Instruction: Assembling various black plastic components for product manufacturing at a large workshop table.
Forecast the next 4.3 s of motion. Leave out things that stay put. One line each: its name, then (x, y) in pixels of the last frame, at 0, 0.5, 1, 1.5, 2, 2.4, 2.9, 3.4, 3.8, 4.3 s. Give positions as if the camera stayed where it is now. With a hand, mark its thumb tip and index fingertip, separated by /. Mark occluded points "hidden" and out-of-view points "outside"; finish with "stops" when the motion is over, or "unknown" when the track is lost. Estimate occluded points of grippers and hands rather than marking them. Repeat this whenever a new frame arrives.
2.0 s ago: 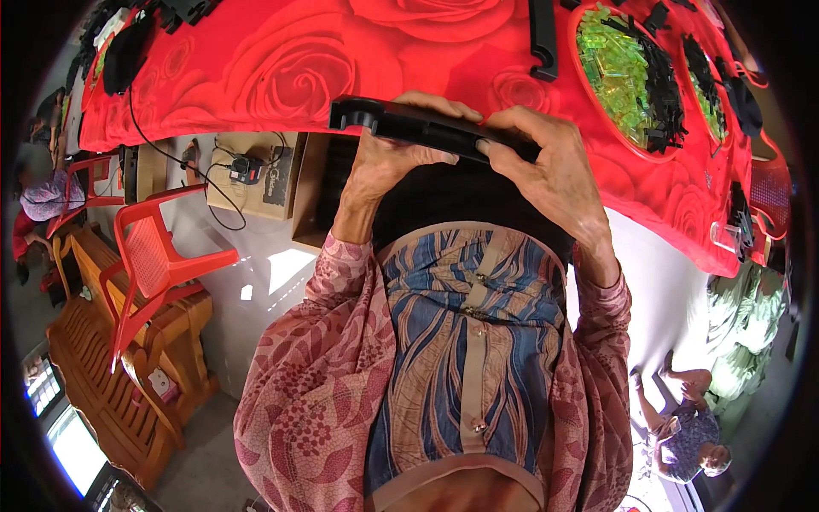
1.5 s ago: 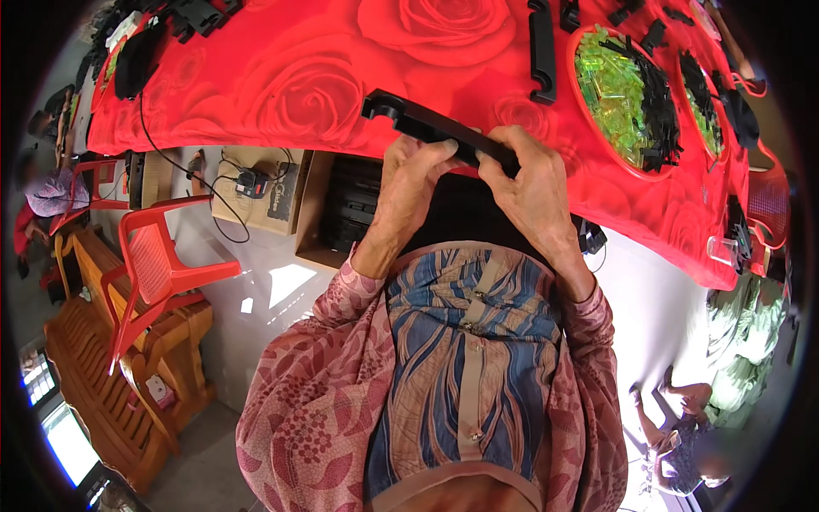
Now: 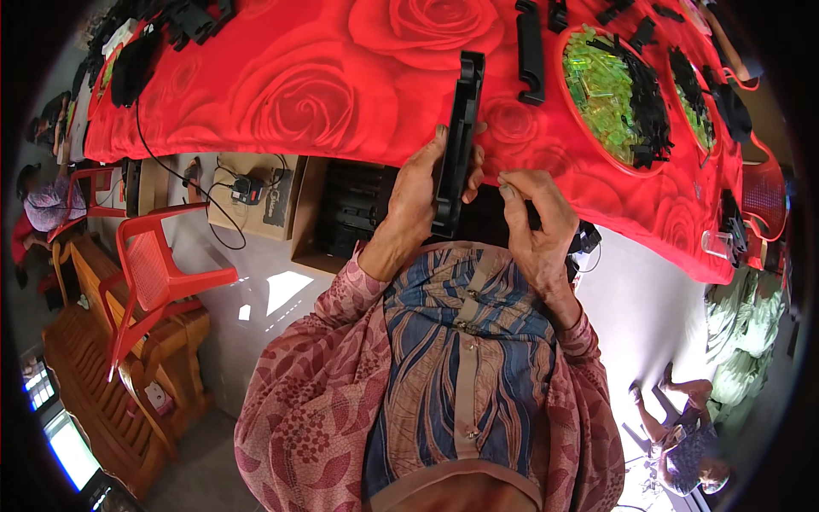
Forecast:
long black plastic bar with hooked ends: (459, 143) (484, 155) (498, 159) (495, 153) (498, 150) (503, 145) (452, 114) (448, 122) (454, 127) (458, 128)
left hand: (434, 122)/(479, 128) (460, 144)/(486, 153) (484, 161)/(501, 160) (486, 149)/(501, 152) (494, 151)/(507, 152) (495, 142)/(507, 156) (414, 95)/(482, 113) (408, 105)/(467, 132) (411, 114)/(469, 137) (413, 119)/(467, 132)
right hand: (507, 189)/(509, 178) (491, 191)/(516, 144) (488, 191)/(514, 149) (486, 189)/(507, 148) (499, 181)/(513, 142) (482, 207)/(501, 148) (459, 214)/(466, 169) (432, 222)/(446, 168) (427, 229)/(446, 164) (429, 236)/(461, 162)

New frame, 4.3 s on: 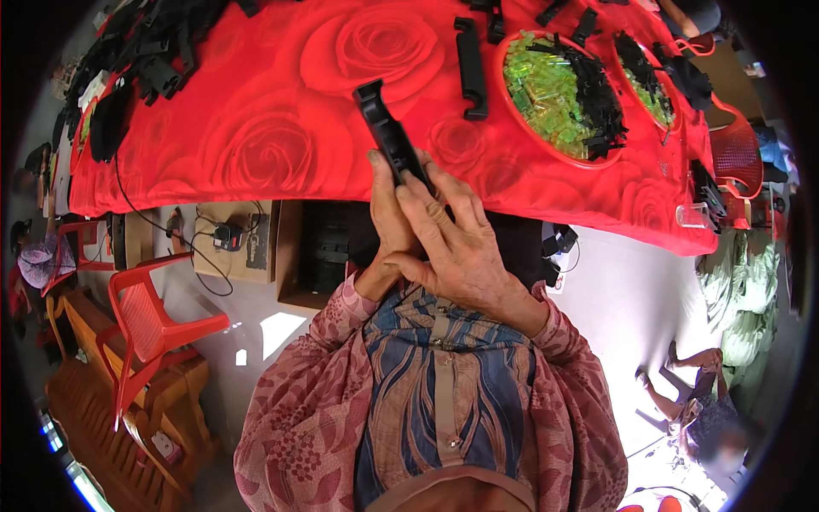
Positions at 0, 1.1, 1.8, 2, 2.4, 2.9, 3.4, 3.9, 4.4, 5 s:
long black plastic bar with hooked ends: (402, 159) (404, 163) (394, 162) (400, 161) (455, 134) (434, 135) (326, 186) (347, 224) hidden hidden
left hand: (361, 157)/(414, 160) (369, 136)/(417, 147) (362, 135)/(413, 136) (366, 139)/(429, 133) (466, 166)/(457, 147) (449, 145)/(452, 143) (352, 191)/(341, 184) (332, 209)/(337, 225) (330, 198)/(322, 201) (351, 190)/(356, 195)
right hand: (389, 263)/(406, 190) (414, 249)/(419, 181) (419, 242)/(443, 199) (422, 242)/(443, 202) (451, 220)/(476, 178) (445, 235)/(474, 179) (492, 177)/(501, 153) (490, 156)/(491, 150) (473, 155)/(472, 149) (494, 158)/(494, 151)

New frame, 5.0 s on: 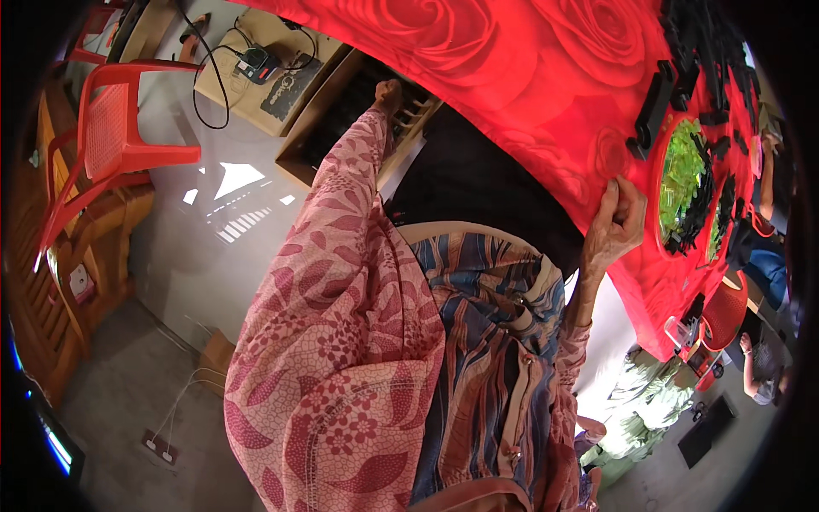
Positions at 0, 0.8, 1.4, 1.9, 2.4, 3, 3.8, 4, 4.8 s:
left hand: (401, 83)/(403, 91) (398, 129)/(397, 131) (681, 305)/(695, 277) (760, 294)/(770, 268) (763, 223)/(772, 208) (741, 121)/(748, 118) (690, 83)/(707, 81) (643, 45)/(668, 45) (697, 30)/(717, 35)
right hand: (614, 183)/(618, 179) (598, 179)/(606, 178) (588, 175)/(598, 175) (584, 175)/(596, 173) (584, 177)/(597, 175) (586, 178)/(596, 181) (583, 180)/(595, 181) (585, 183)/(595, 185) (581, 176)/(591, 178)

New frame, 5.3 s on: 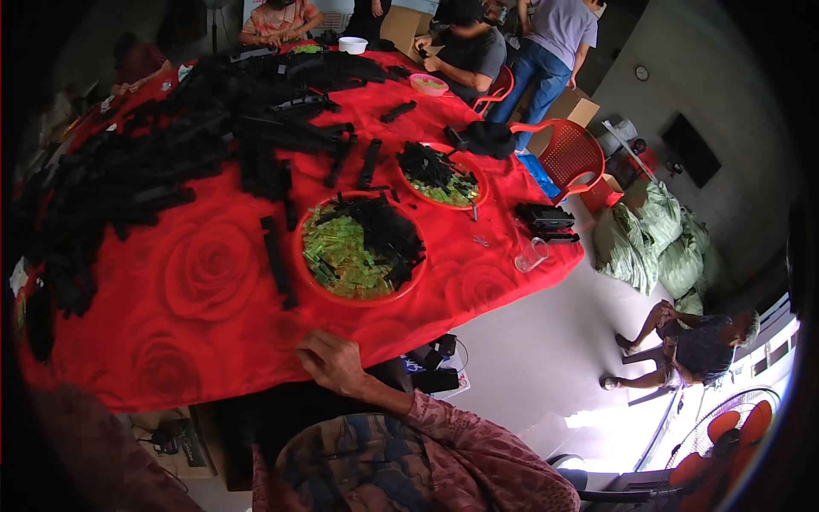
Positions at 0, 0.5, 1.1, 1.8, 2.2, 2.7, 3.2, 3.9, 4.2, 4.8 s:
left hand: (138, 334)/(135, 324) (175, 306)/(213, 297) (252, 317)/(279, 323) (266, 323)/(280, 338) (270, 324)/(282, 344) (266, 322)/(281, 331) (268, 328)/(272, 319) (257, 325)/(269, 319) (256, 324)/(268, 320) (268, 326)/(275, 322)
right hand: (302, 355)/(303, 348) (305, 356)/(307, 351) (307, 343)/(327, 360) stops

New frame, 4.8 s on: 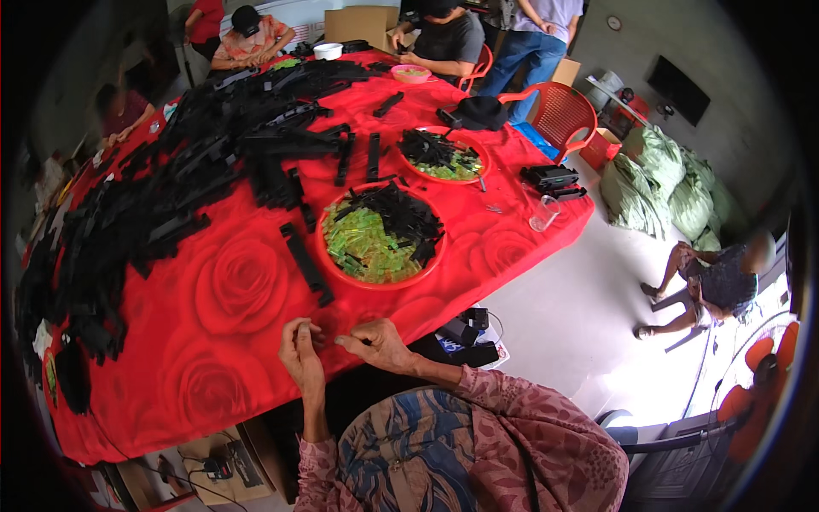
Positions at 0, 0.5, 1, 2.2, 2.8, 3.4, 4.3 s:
left hand: (303, 326)/(308, 321) (291, 326)/(303, 322) (285, 326)/(307, 342) (288, 327)/(306, 331) (299, 332)/(305, 323) stops

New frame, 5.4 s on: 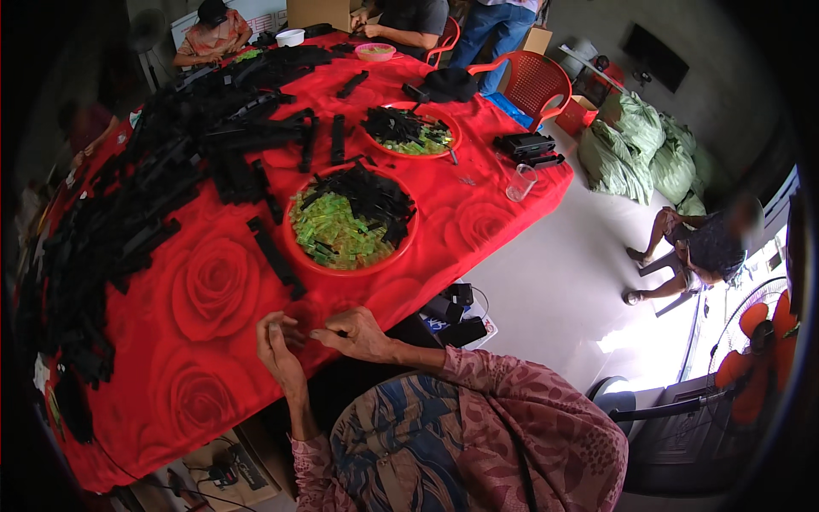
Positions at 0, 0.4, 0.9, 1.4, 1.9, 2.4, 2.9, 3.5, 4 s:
left hand: (271, 323)/(282, 314) (272, 324)/(288, 326) (285, 319)/(299, 330) (291, 317)/(304, 338) (291, 317)/(303, 326) (295, 316)/(298, 311) (280, 321)/(307, 344) stops

